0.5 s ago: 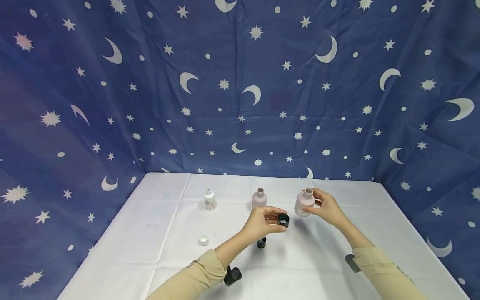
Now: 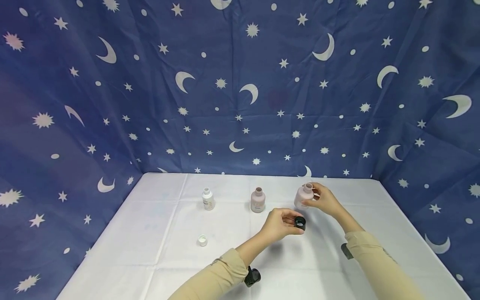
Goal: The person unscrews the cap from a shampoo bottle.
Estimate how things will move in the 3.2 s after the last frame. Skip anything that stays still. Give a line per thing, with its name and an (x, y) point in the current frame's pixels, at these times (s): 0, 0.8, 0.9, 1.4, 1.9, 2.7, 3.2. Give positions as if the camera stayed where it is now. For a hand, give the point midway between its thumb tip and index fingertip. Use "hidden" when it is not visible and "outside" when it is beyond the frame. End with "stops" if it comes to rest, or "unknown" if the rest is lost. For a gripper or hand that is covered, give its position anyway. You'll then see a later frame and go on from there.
black bottle cap: (300, 223) (308, 230) (308, 231) (307, 233) (313, 237) (314, 240) (316, 242)
left hand: (302, 225) (311, 232) (310, 232) (309, 235) (315, 239) (315, 245) (315, 246)

